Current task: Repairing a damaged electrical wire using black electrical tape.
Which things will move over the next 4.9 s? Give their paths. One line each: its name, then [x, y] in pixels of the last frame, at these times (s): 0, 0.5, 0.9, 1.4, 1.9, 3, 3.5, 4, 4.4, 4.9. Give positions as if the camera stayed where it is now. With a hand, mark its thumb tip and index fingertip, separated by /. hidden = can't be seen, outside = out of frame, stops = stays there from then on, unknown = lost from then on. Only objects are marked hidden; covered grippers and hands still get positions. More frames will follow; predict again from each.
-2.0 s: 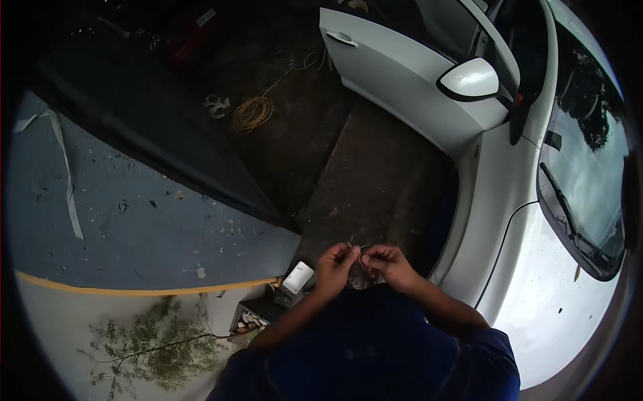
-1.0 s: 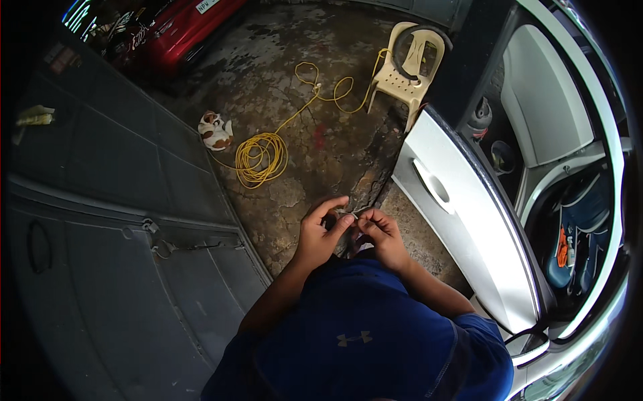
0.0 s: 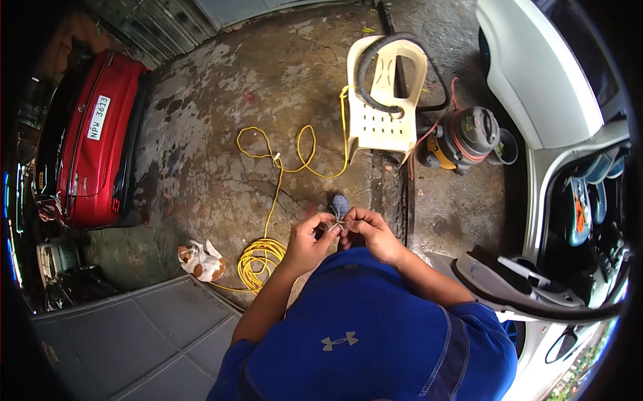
gray plug with stripped wires: [337, 225] [269, 145] [266, 121] [289, 140] [315, 162] [395, 133] [396, 127] [397, 120] stops
orange power cord: [423, 137] [423, 137] [423, 137] [423, 137] [423, 137] [429, 127] [431, 108] [417, 104] [408, 106] [425, 107]
roll of black electrical tape: hidden hidden hidden hidden hidden hidden [390, 132] [392, 130] [397, 118] [395, 119]
left hand: [334, 229]/[335, 221] [270, 143]/[275, 149] [270, 120]/[266, 128] [273, 173]/[262, 178] [308, 167]/[303, 171] [401, 129]/[400, 131] [395, 134]/[394, 132] [394, 121]/[397, 122] [390, 110]/[391, 105] [401, 113]/[400, 113]
right hand: [350, 223]/[347, 229] [278, 137]/[279, 142] [326, 156]/[333, 168] [340, 212]/[347, 219] [375, 226]/[374, 235] [415, 140]/[416, 141] [448, 109]/[444, 106] [448, 103]/[443, 100] [438, 113]/[432, 116] [400, 113]/[399, 109]

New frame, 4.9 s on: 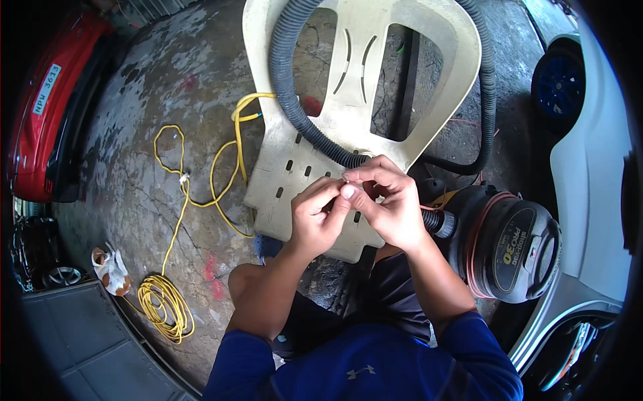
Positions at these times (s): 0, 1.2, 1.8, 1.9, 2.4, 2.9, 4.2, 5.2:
orange power cord: [426, 208] [363, 208] [393, 224] [391, 224] [347, 216] [415, 213] [421, 209] [366, 203]
roll of black electrical tape: [328, 205] [330, 203] [327, 211] [327, 212] [325, 219] [339, 222] hidden hidden
left hand: [350, 190]/[351, 188] [347, 198]/[348, 198] [371, 208]/[367, 204] [372, 208]/[369, 205] [326, 188]/[329, 178] [357, 198]/[358, 189] [352, 198]/[347, 188] [341, 204]/[338, 174]
right hand: [346, 192]/[350, 178] [380, 198]/[381, 189] [387, 185]/[389, 189] [389, 181]/[391, 186] [361, 191]/[355, 180] [358, 211]/[353, 197] [365, 193]/[363, 188] [362, 185]/[355, 186]

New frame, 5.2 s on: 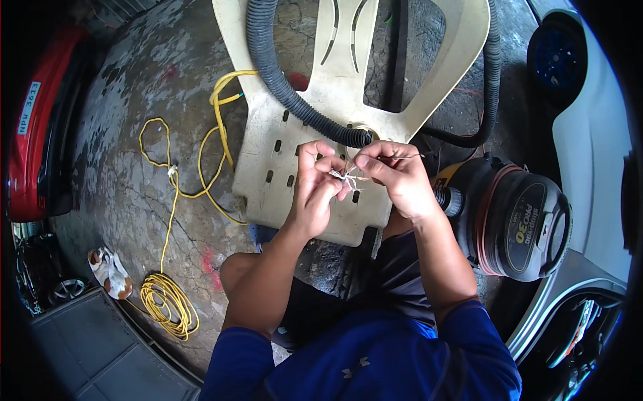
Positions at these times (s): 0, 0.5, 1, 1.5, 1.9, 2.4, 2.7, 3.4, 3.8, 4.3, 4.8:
gray plug with stripped wires: [342, 175] [341, 172] [346, 166] [326, 160] [333, 161] [328, 157] [339, 162] [347, 184] [347, 174] [343, 178] [354, 189]
orange power cord: [364, 179] [381, 181] [397, 183] [413, 184] [349, 179] [345, 186] [359, 201] [360, 200] [361, 199] [378, 188] hidden
left hand: [336, 182]/[330, 149] [337, 178]/[331, 153] [345, 173]/[343, 151] [328, 160]/[334, 158] [334, 168]/[343, 160] [329, 163]/[341, 166] [335, 167]/[345, 175] [354, 186]/[354, 178] [353, 182]/[357, 174] [352, 186]/[354, 176] [360, 194]/[360, 184]
right hand: [358, 159]/[351, 162] [371, 165]/[367, 161] [355, 181]/[360, 179] [353, 191]/[357, 168] [347, 190]/[352, 179] [353, 176]/[360, 161] [374, 175]/[348, 152] [373, 179]/[368, 189] [369, 188]/[365, 177] [369, 196]/[372, 170] [377, 194]/[377, 189]

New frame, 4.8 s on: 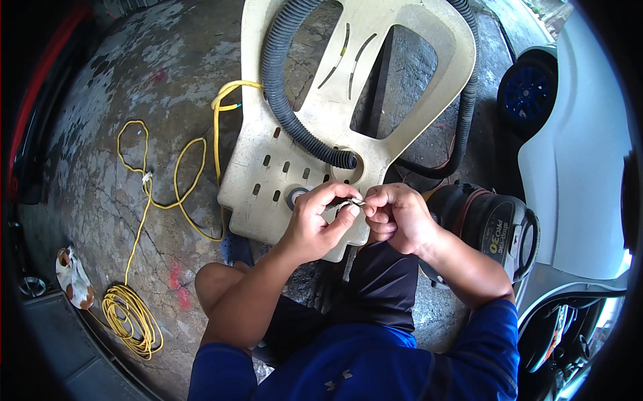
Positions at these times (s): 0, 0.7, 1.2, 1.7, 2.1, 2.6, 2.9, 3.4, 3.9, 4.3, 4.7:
gray plug with stripped wires: [346, 203] [345, 204] [343, 198] [342, 198] [344, 200] [344, 193] [344, 196] [304, 189] [285, 192] [282, 197] [292, 204]
orange power cord: hidden hidden hidden [367, 204] hidden hidden hidden [375, 196] [380, 188] [382, 185] [384, 183]
left hand: [353, 206]/[353, 197] [356, 208]/[356, 198] [353, 204]/[353, 197] [352, 204]/[355, 196] [354, 205]/[356, 198] [353, 202]/[355, 193] [355, 202]/[354, 193] [302, 192]/[307, 185] [280, 200]/[289, 191] [278, 199]/[287, 193] [294, 206]/[292, 202]
right hand: [370, 206]/[369, 202] [372, 201]/[370, 208] [368, 210]/[374, 198] [378, 203]/[372, 190] [374, 199]/[376, 204] [371, 205]/[374, 192] [371, 194]/[374, 203] [310, 213]/[324, 177] [305, 207]/[303, 169] [307, 204]/[299, 188] [316, 209]/[308, 195]

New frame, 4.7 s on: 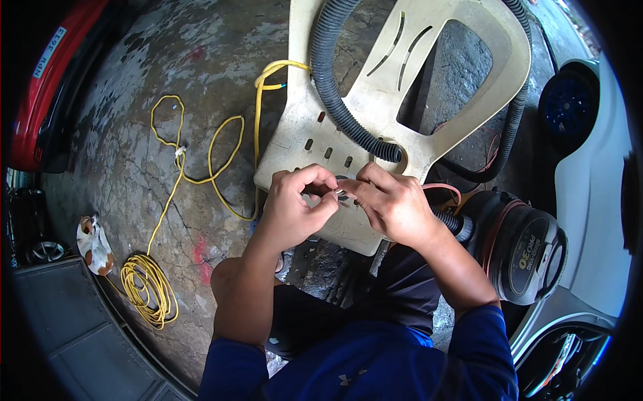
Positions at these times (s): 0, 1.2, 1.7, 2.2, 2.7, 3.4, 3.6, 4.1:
gray plug with stripped wires: [335, 192] hidden [348, 190] hidden hidden hidden hidden hidden
orange power cord: [440, 185] [462, 185] [453, 203] [442, 207] [405, 194] [436, 201] stops
roll of black electrical tape: [343, 189] [343, 189] [343, 189] [343, 189] [343, 189] [343, 189] [347, 185] [356, 151]
left hand: [336, 195]/[334, 191] [349, 206]/[354, 200] [351, 195]/[352, 189] [347, 202]/[349, 192] [339, 196]/[345, 178] [322, 183]/[331, 176] [315, 188]/[333, 177] [339, 171]/[348, 162]
right hand: [358, 200]/[352, 186] [365, 211]/[365, 184] [374, 204]/[369, 186] [372, 213]/[371, 197] unknown

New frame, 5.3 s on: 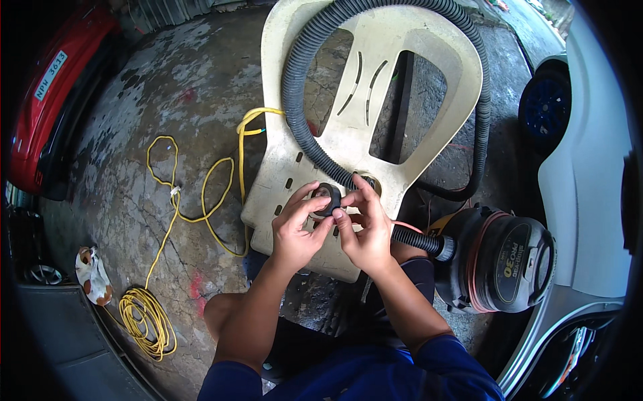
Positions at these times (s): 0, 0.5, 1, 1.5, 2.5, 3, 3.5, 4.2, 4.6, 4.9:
gray plug with stripped wires: hidden hidden hidden [322, 199] [322, 199] [322, 199] [322, 199] [322, 199] [318, 217] [322, 220]
orange power cord: [405, 225] [405, 225] [405, 225] [405, 225] [405, 225] [405, 225] [405, 225] [405, 225] [387, 215] [338, 223]
roll of black electrical tape: [325, 199] [326, 199] [330, 205] [335, 223] [352, 269] hidden hidden hidden [285, 179] [285, 179]
strip of black tape: hidden hidden hidden [360, 225] [366, 255] [369, 269] [368, 268] [367, 266] [335, 210] [336, 221]
left hand: [329, 216]/[327, 198] [327, 215]/[326, 202] [332, 220]/[334, 203] [344, 235]/[347, 208] [349, 264]/[347, 259] [351, 278]/[352, 272] [331, 300]/[333, 296] [300, 198]/[319, 181] [311, 225]/[316, 215] [319, 229]/[325, 206]
right hand: [337, 212]/[356, 176] [338, 211]/[359, 172] [350, 215]/[361, 176] [375, 227]/[388, 211] [359, 261]/[367, 227] [356, 279]/[354, 261] [360, 306]/[359, 300] [359, 267]/[363, 258] [326, 243]/[351, 196] [336, 236]/[377, 178]

